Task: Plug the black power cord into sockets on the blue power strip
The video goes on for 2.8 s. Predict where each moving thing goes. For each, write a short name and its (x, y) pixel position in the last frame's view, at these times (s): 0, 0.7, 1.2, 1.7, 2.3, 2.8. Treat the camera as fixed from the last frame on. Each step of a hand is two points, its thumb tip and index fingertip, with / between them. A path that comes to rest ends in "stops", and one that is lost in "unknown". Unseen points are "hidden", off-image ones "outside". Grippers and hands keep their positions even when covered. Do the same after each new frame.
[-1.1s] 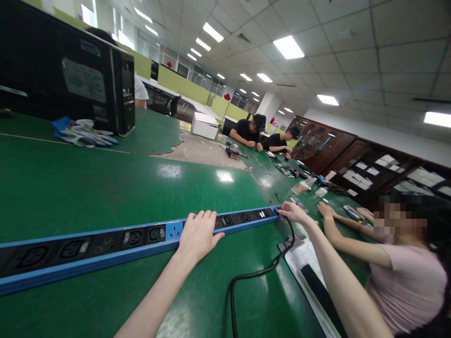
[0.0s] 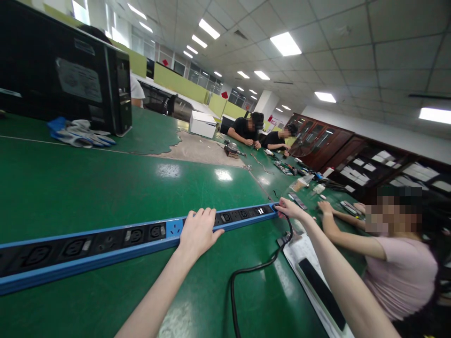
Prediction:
black power cord: (253, 269) (253, 268) (254, 268) (256, 262) (260, 266) (262, 252)
left hand: (224, 229)/(218, 212) (224, 228)/(217, 212) (224, 228)/(216, 214) (223, 228)/(217, 212) (223, 228)/(217, 212) (254, 229)/(249, 211)
right hand: (276, 207)/(280, 207) (277, 205)/(281, 206) (279, 207)/(281, 208) (282, 201)/(284, 203) (291, 200)/(291, 196) (295, 175)/(294, 171)

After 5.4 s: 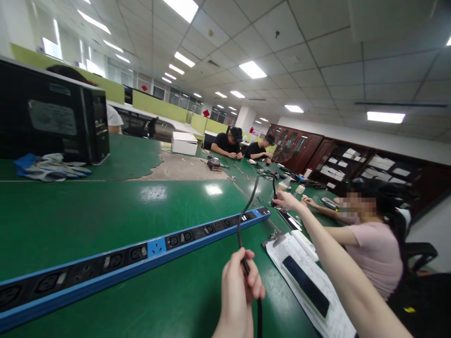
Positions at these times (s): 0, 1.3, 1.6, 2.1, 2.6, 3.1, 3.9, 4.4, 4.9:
black power cord: (239, 230) (226, 232) (225, 234) (226, 239) stops
left hand: (244, 244)/(252, 254) (252, 246)/(254, 260) (248, 248)/(252, 263) (207, 236)/(206, 224) (199, 241)/(195, 225) stops
right hand: (273, 201)/(277, 201) (261, 207)/(264, 207) (261, 207)/(264, 208) (262, 209)/(265, 209) (260, 209)/(263, 208) (259, 209)/(263, 210) stops

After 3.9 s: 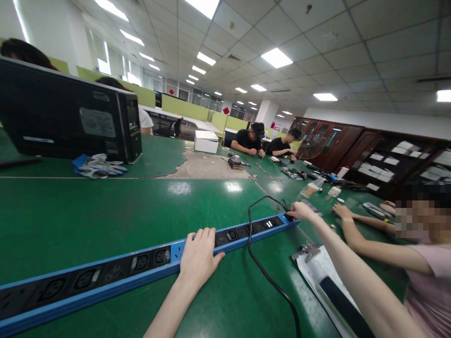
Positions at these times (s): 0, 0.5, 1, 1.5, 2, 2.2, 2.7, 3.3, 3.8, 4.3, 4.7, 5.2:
black power cord: (249, 246) (250, 248) (249, 246) (249, 246) (250, 248) (249, 247) (250, 250) (247, 250) (256, 255) (264, 253) stops
right hand: (288, 213)/(293, 215) (290, 212)/(295, 213) (288, 211)/(292, 213) (289, 211)/(294, 212) (288, 210)/(292, 212) (289, 211)/(293, 212) (290, 212)/(293, 212) (296, 209)/(299, 209) stops

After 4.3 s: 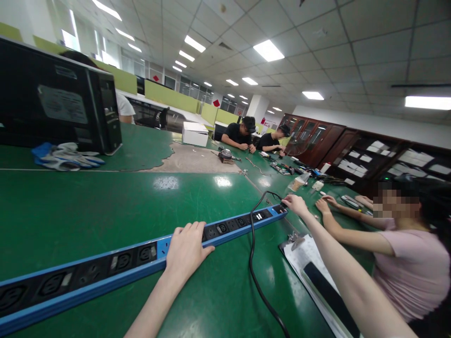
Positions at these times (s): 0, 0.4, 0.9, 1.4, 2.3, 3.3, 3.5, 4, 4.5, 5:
black power cord: (253, 244) (254, 243) (256, 244) (256, 245) (258, 245) (259, 244) (258, 243) (259, 244) (251, 247) (237, 310)
left hand: (212, 244)/(207, 227) (212, 245)/(207, 227) (213, 244)/(207, 227) (213, 244)/(207, 227) (213, 244)/(207, 227) (213, 244)/(208, 226) (213, 244)/(207, 226) (213, 245)/(207, 225) (213, 247)/(207, 229) (203, 245)/(211, 208)
right hand: (284, 200)/(285, 201) (284, 201)/(286, 202) (283, 200)/(286, 202) (284, 200)/(286, 202) (281, 204)/(285, 205) (282, 205)/(286, 206) (282, 205)/(285, 204) (284, 204)/(287, 205) (294, 199)/(296, 197) (263, 201)/(255, 184)

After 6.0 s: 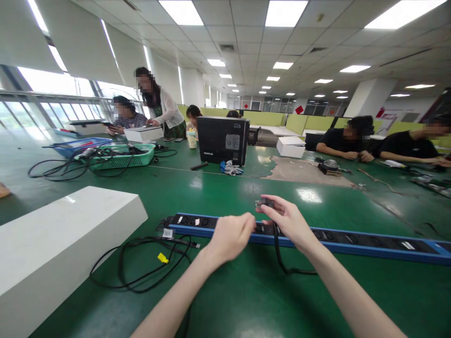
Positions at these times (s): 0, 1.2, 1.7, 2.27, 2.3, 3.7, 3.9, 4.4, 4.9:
black power cord: (280, 262) (253, 253) (245, 263) (233, 273) (236, 273) (234, 273) (231, 279) (241, 268) (269, 269)
left hand: (251, 220)/(251, 225) (200, 233)/(205, 216) stops
right hand: (264, 206)/(261, 197) (214, 213)/(223, 215) (211, 213)/(220, 216) (208, 216)/(217, 217) (208, 216)/(217, 217) (208, 216)/(217, 219) (208, 217)/(218, 219) (214, 206)/(222, 214) (228, 210)/(234, 220)

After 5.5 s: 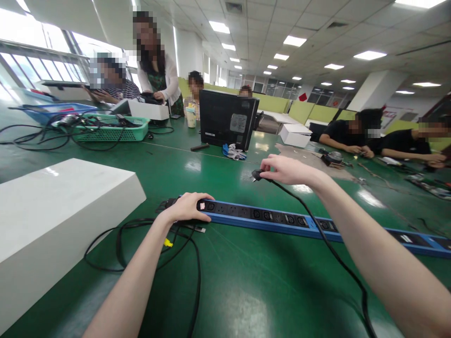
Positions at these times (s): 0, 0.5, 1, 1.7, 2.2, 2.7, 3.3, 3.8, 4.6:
black power cord: (333, 252) (290, 221) (313, 251) (286, 266) (286, 267) (286, 263) (286, 261) (287, 262) (287, 266)
left hand: (210, 219)/(214, 201) (210, 219)/(214, 201) (210, 219)/(214, 201) (210, 219)/(214, 201) (210, 220)/(214, 201) (211, 219)/(214, 201) (211, 219)/(215, 200) (211, 219)/(215, 201) (234, 222)/(231, 200)
right hand: (262, 176)/(264, 174) (247, 188)/(246, 192) (263, 149)/(266, 151) (238, 203)/(232, 202) (235, 206)/(233, 205) (232, 209)/(232, 206) (233, 210)/(232, 206) (234, 211)/(232, 206) (228, 199)/(237, 201)

